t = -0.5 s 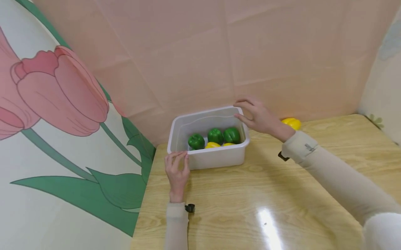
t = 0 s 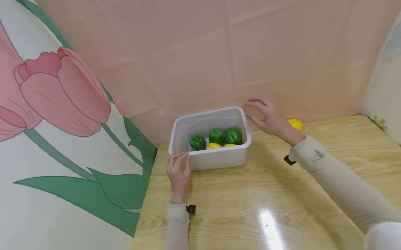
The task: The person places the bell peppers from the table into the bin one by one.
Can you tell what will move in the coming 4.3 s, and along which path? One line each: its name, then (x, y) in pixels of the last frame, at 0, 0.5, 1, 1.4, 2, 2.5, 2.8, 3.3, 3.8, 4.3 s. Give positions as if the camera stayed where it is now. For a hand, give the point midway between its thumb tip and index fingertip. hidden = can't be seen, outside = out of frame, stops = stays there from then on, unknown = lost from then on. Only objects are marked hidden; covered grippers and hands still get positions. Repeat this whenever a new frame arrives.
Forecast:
yellow bell pepper: (294, 126) (294, 126) (294, 126) (294, 126) (294, 126) (294, 126) (294, 126) (294, 126) (294, 126) (286, 129)
right hand: (253, 110) (265, 108) (272, 108) (276, 111) (282, 112) (284, 115) (285, 116) (286, 118) (288, 120) (290, 124)

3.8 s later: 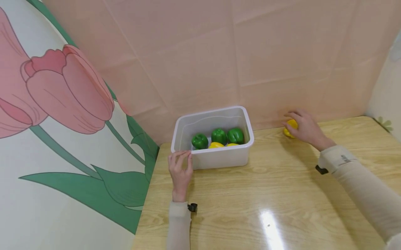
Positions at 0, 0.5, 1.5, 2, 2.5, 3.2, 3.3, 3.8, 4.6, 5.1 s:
yellow bell pepper: (291, 128) (291, 128) (293, 130) (293, 130) (293, 130) (290, 126) (291, 127) (291, 124) (288, 118) (288, 114)
right hand: (292, 121) (293, 124) (294, 129) (293, 130) (293, 129) (290, 128) (290, 127) (289, 125) (286, 119) (285, 116)

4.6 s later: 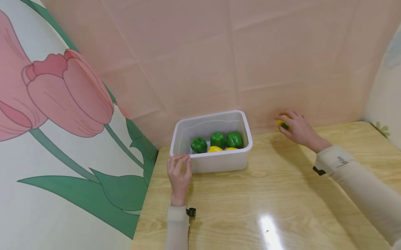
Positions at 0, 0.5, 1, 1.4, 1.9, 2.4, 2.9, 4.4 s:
yellow bell pepper: (284, 122) (284, 118) (281, 117) (277, 114) (274, 113) (272, 110) (269, 108) (261, 103)
right hand: (284, 123) (283, 120) (281, 118) (277, 115) (274, 114) (273, 112) (269, 108) (261, 105)

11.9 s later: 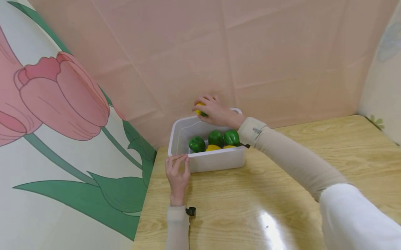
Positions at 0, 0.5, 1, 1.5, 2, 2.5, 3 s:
yellow bell pepper: (201, 109) (199, 111) (198, 114) (196, 115) (198, 119) (217, 143) (217, 143)
right hand: (202, 114) (201, 116) (199, 118) stops

